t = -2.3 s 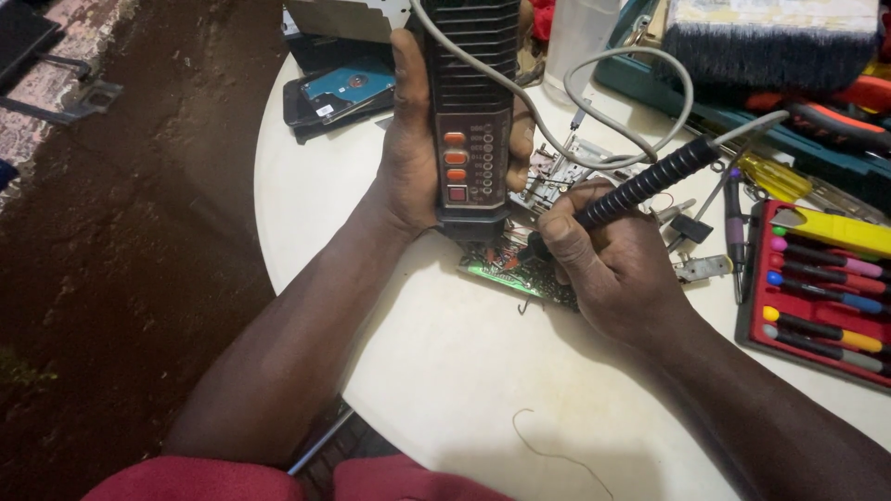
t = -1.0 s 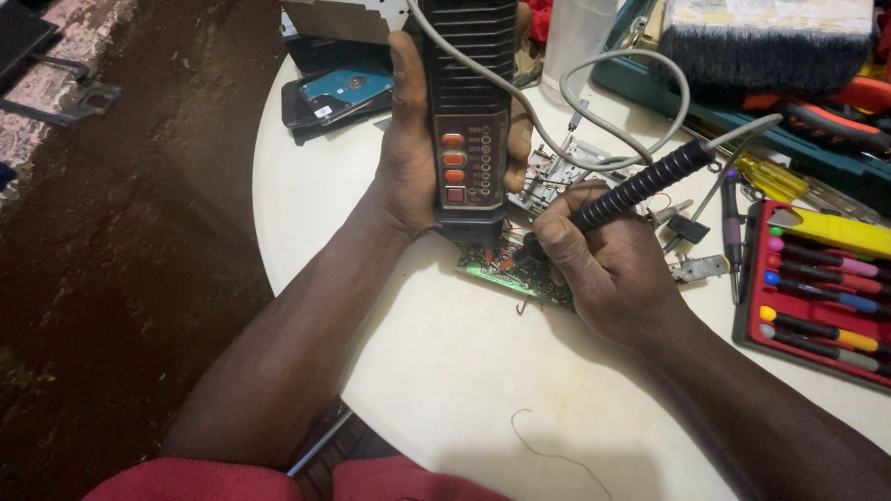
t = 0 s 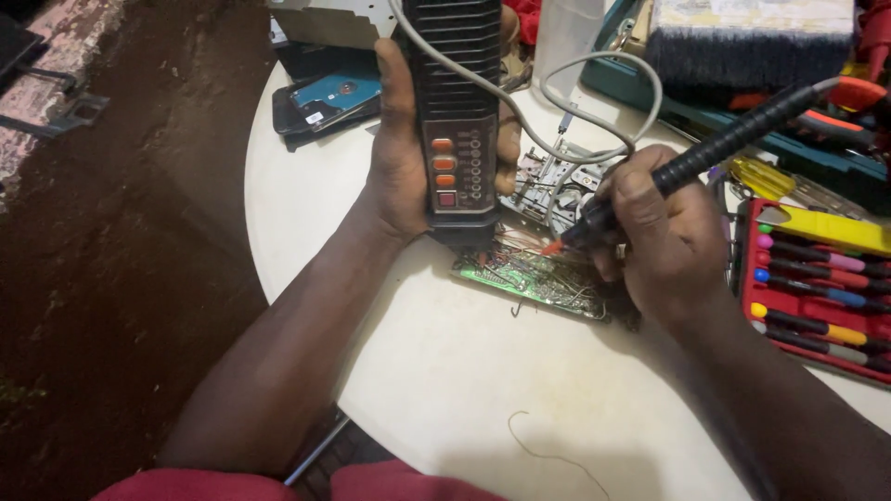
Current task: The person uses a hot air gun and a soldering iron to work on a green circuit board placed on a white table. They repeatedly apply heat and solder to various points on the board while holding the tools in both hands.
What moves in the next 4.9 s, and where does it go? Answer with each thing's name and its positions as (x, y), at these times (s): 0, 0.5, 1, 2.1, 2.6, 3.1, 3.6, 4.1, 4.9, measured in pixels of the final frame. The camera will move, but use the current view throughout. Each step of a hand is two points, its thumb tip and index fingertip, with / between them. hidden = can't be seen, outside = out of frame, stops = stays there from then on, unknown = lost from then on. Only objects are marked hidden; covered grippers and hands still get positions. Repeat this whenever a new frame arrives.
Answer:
black tester with orange buttons: (461, 116) (439, 110) (480, 109) (478, 116) stops
black ribbed probe with orange tip: (682, 168) (672, 161) (655, 161) (653, 165) (640, 171) (638, 181) stops
left hand: (377, 62)/(504, 78) (353, 49)/(488, 12) (399, 59)/(530, 28) (408, 75)/(514, 106) (407, 73)/(522, 60) (409, 73)/(522, 107) stops
right hand: (624, 170)/(614, 201) (616, 170)/(620, 206) (599, 170)/(611, 216) (597, 175)/(604, 207) (572, 196)/(582, 217) (565, 211)/(576, 228) stops

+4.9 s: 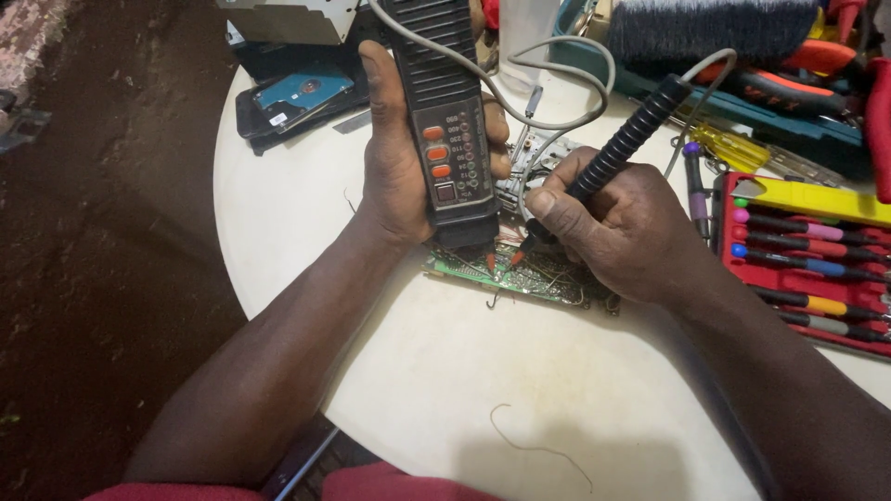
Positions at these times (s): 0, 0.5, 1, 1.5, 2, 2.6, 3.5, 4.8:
black tester with orange buttons: (445, 111) (448, 112) (459, 104) (513, 150) (447, 64) (462, 90) (452, 102) (389, 124)
black ribbed probe with orange tip: (607, 164) (612, 159) (625, 149) (625, 150) (635, 140) (615, 154) (606, 161) (587, 159)
left hand: (365, 66)/(486, 95) (365, 66)/(486, 95) (454, 108)/(502, 23) (500, 198)/(514, 119) (458, 113)/(455, 31) (468, 167)/(480, 82) (462, 183)/(473, 115) (430, 199)/(408, 133)
right hand: (535, 200)/(549, 215) (543, 192)/(555, 208) (558, 179)/(563, 200) (562, 174)/(566, 195) (566, 183)/(577, 187) (569, 223)/(558, 196) (551, 212)/(536, 206) (541, 204)/(540, 206)

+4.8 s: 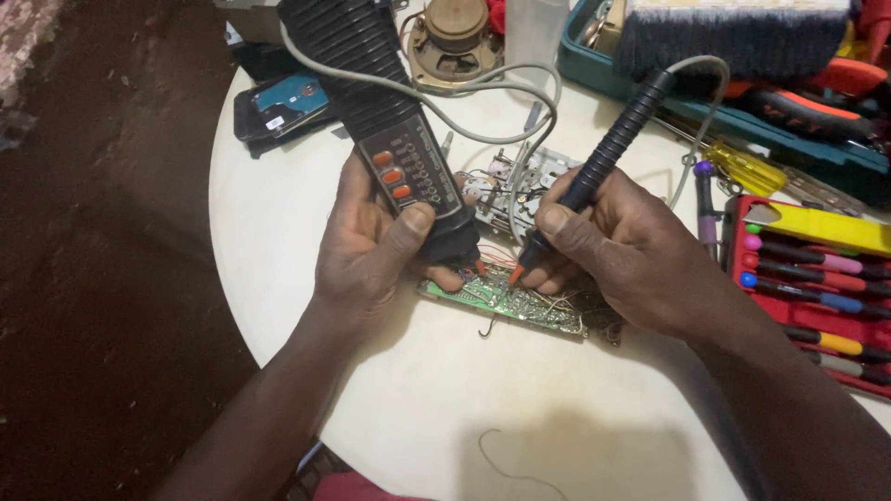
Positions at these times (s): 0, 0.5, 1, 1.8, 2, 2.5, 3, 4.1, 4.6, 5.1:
left hand: (427, 210)/(408, 137) (414, 204)/(403, 139) (415, 203)/(402, 134) (417, 205)/(403, 135) (418, 205)/(404, 134) (421, 208)/(407, 135) (423, 207)/(407, 137) (421, 206)/(405, 136) (419, 203)/(406, 136) (437, 218)/(425, 147)
right hand: (544, 217)/(545, 218) (537, 223)/(540, 215) (533, 227)/(540, 217) (529, 228)/(537, 217) (530, 230)/(536, 220) (529, 229)/(535, 216) (530, 229)/(536, 217) (568, 201)/(564, 212) (553, 218)/(549, 222) (537, 230)/(535, 225)

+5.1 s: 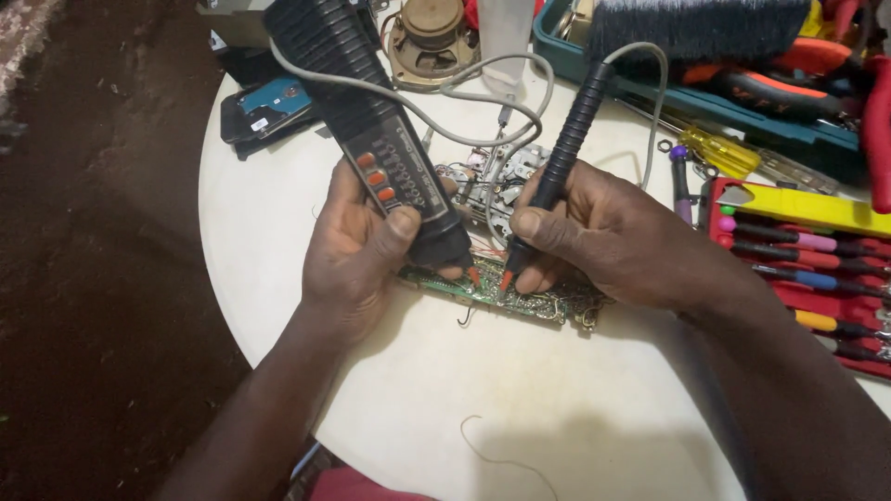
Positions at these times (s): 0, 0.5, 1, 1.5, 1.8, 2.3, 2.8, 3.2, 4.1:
black ribbed probe with orange tip: (558, 168) (559, 178) (554, 181) (652, 117) (632, 116) (608, 121) (597, 128) (591, 132) (570, 152)
right hand: (517, 224)/(519, 220) (525, 233)/(522, 229) (523, 238)/(517, 235) (636, 120)/(602, 139) (621, 122)/(587, 151) (585, 133)/(572, 171) (570, 146)/(567, 178) (555, 160)/(554, 180) (528, 194)/(537, 209)

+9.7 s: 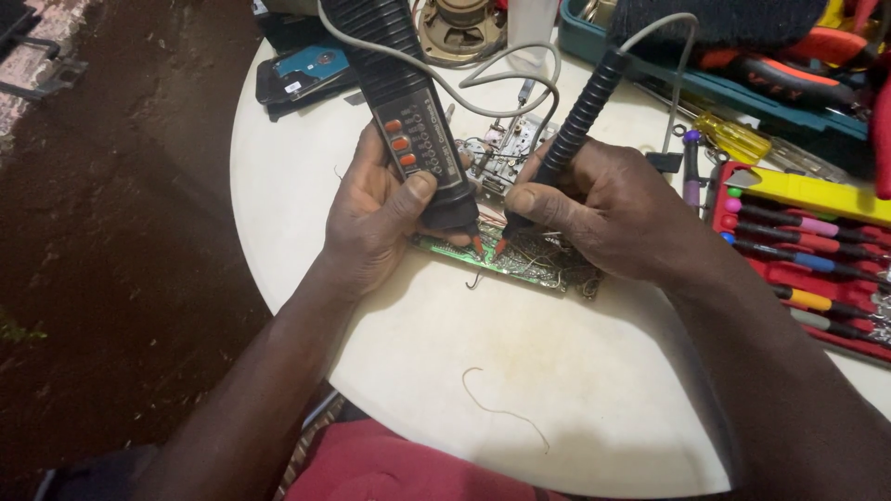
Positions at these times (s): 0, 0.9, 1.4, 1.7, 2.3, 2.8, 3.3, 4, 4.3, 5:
black tester with orange buttons: (406, 103) (404, 103) (403, 102) (403, 107) (401, 106) (402, 108) (401, 113) (365, 101) (354, 80) (424, 104)
black ribbed probe with orange tip: (564, 147) (562, 147) (570, 144) (570, 146) (567, 151) (567, 153) (568, 150) (572, 145) (575, 143) (590, 175)
left hand: (430, 180)/(421, 111) (430, 180)/(421, 113) (426, 182)/(423, 116) (425, 184)/(424, 120) (400, 165)/(420, 120) (401, 169)/(418, 122) (405, 172)/(419, 125) (406, 194)/(400, 126) (415, 197)/(386, 106) (454, 218)/(440, 128)
right hand: (514, 201)/(516, 196) (510, 200)/(515, 198) (517, 194)/(521, 195) (519, 196)/(522, 196) (519, 197)/(526, 201) (521, 200)/(526, 203) (520, 198)/(527, 204) (529, 181)/(535, 198) (532, 180)/(538, 199) (561, 200)/(555, 234)

